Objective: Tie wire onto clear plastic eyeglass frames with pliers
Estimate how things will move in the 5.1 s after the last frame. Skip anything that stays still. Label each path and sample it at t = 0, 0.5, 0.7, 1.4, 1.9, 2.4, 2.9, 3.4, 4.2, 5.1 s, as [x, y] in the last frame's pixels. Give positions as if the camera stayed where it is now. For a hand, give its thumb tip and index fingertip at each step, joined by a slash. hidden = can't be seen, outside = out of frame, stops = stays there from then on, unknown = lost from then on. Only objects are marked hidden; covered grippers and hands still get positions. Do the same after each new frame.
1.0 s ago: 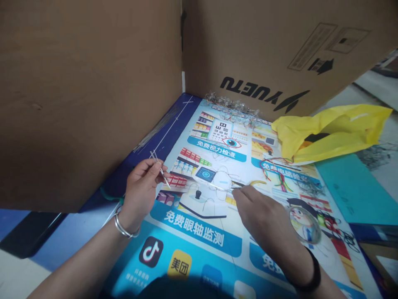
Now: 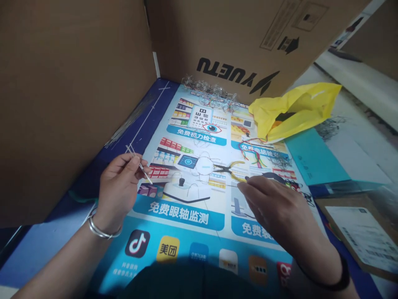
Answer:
thin white sticks: [141, 165] [141, 165] [143, 166] [150, 170] [163, 183] hidden hidden hidden hidden hidden
long thin wire strand: [215, 184] [216, 199] [237, 210] [234, 210] [239, 192] hidden hidden hidden hidden hidden
left hand: [141, 159]/[140, 157] [143, 160]/[142, 158] [144, 160]/[143, 159] [152, 162]/[154, 165] [162, 186]/[162, 192] [144, 203]/[158, 201] [142, 202]/[158, 199] [143, 202]/[159, 198] [155, 205]/[160, 204] [211, 222]/[211, 224]
right hand: [251, 192]/[245, 194] [261, 203]/[260, 213] [273, 209]/[271, 219] [267, 202]/[257, 208] [275, 196]/[263, 198] unknown

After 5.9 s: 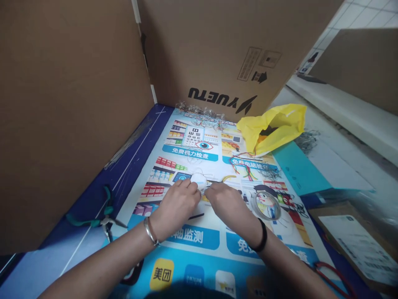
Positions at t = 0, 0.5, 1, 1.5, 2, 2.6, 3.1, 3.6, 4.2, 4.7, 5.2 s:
yellow-handled pliers: [224, 180] [224, 180] [224, 180] [224, 180] [224, 180] [224, 180] [224, 180] [224, 180] [224, 180] [225, 184] [239, 177]
thin clear looped frame: [202, 189] [201, 189] [200, 186] [199, 185] [199, 186] [200, 187] [200, 188] [200, 189] [188, 182] [177, 167] [200, 175]
left hand: [194, 198]/[195, 200] [193, 200]/[195, 203] [189, 198]/[193, 202] [190, 189]/[197, 190] [196, 190]/[196, 190] [197, 191]/[197, 191] [198, 191]/[197, 192] [197, 192]/[196, 189] [183, 176]/[181, 178] [169, 160]/[167, 164] [194, 162]/[193, 168]
right hand: [212, 196]/[210, 200] [209, 196]/[208, 201] [209, 195]/[206, 201] [206, 192]/[202, 193] [204, 192]/[203, 193] [204, 194]/[204, 197] [205, 193]/[204, 197] [204, 194]/[204, 197] [228, 185]/[222, 177] [231, 192]/[225, 183] [244, 185]/[239, 180]

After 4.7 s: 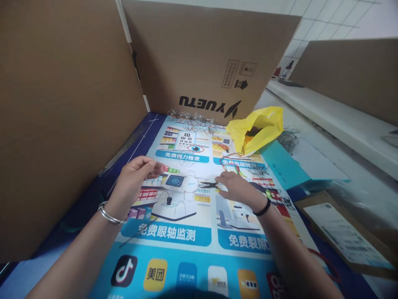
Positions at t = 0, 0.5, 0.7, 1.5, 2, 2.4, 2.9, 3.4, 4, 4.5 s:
yellow-handled pliers: [216, 184] [228, 176] [218, 181] [208, 194] [207, 194] [208, 195] [210, 196] [214, 200] [213, 196] [212, 197]
thin clear looped frame: [167, 169] [188, 174] [188, 178] [190, 181] stops
left hand: [158, 162]/[157, 166] [182, 163]/[182, 168] [185, 169]/[183, 174] [188, 174]/[185, 181] [189, 176]/[186, 183] [190, 175]/[186, 183] [192, 178]/[191, 184] [194, 184]/[195, 190] [193, 181]/[191, 187] [192, 185]/[192, 190]
right hand: [222, 191]/[216, 182] [232, 183]/[228, 178] [218, 187]/[217, 178] [217, 195]/[208, 189] [217, 195]/[207, 189] [215, 196]/[207, 189] [212, 199]/[211, 197] [214, 202]/[215, 206] [214, 200]/[212, 197] [213, 199]/[210, 195]

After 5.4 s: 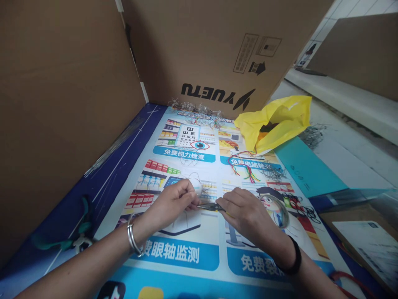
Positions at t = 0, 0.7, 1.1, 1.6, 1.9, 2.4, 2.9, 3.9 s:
yellow-handled pliers: [217, 207] [214, 207] [206, 211] [205, 212] [205, 212] [208, 212] [210, 213] [213, 204]
left hand: [197, 194]/[195, 200] [195, 185]/[190, 193] [197, 190]/[194, 198] [199, 191]/[194, 199] [198, 191]/[194, 199] [199, 193]/[195, 201] [198, 197]/[197, 206] [183, 177]/[183, 184]
right hand: [221, 208]/[217, 206] [222, 209]/[216, 201] [219, 214]/[207, 205] [218, 215]/[206, 206] [217, 213]/[207, 205] [217, 215]/[209, 206] [216, 216]/[214, 214] [216, 207]/[213, 197]

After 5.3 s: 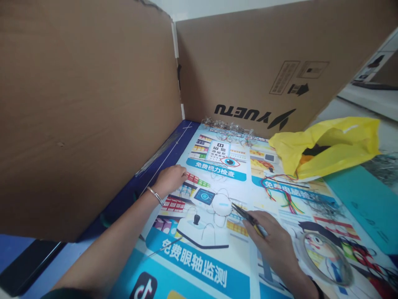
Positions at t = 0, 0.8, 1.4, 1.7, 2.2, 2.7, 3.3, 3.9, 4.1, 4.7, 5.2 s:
yellow-handled pliers: [252, 221] [251, 222] [244, 222] [247, 227] [256, 224] [247, 229] [246, 231] [246, 229] [246, 230] [247, 228] [237, 232]
left hand: [185, 175]/[184, 179] [187, 174]/[187, 177] [216, 217]/[219, 220] [234, 226]/[231, 229] [223, 197]/[219, 206] [225, 199]/[218, 206] [225, 202]/[219, 207] [227, 203]/[221, 210] [228, 208]/[224, 216] [225, 202]/[218, 209] [229, 208]/[222, 215]
right hand: [247, 221]/[247, 215] [246, 222]/[245, 214] [241, 229]/[240, 230] [241, 233]/[242, 237] [255, 228]/[255, 222] [259, 233]/[252, 225] [258, 234]/[249, 227] [256, 234]/[249, 227] [253, 233]/[250, 231] [250, 231]/[250, 228] [249, 235]/[241, 226]

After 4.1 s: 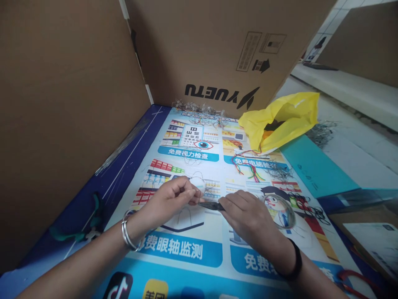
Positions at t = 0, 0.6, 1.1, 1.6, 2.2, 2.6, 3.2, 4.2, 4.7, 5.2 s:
yellow-handled pliers: [217, 206] [218, 204] [208, 210] [208, 211] [208, 211] [208, 212] [208, 212] [210, 210] [210, 211] [199, 221]
thin clear looped frame: [198, 186] [197, 186] [196, 187] [196, 187] [195, 187] [196, 187] [195, 187] [197, 185] [194, 184] [162, 162]
left hand: [197, 190]/[193, 199] [194, 185]/[188, 193] [200, 190]/[193, 198] [199, 191]/[195, 198] [200, 192]/[197, 199] [200, 192]/[197, 200] [201, 193]/[197, 200] [199, 194]/[198, 203] [201, 197]/[204, 205] [158, 161]/[157, 168]
right hand: [223, 207]/[220, 206] [220, 206]/[220, 203] [219, 210]/[211, 204] [218, 212]/[210, 205] [217, 211]/[209, 204] [217, 212]/[209, 205] [217, 212]/[209, 205] [217, 210]/[212, 208] [214, 213]/[211, 208] [203, 220]/[199, 217]

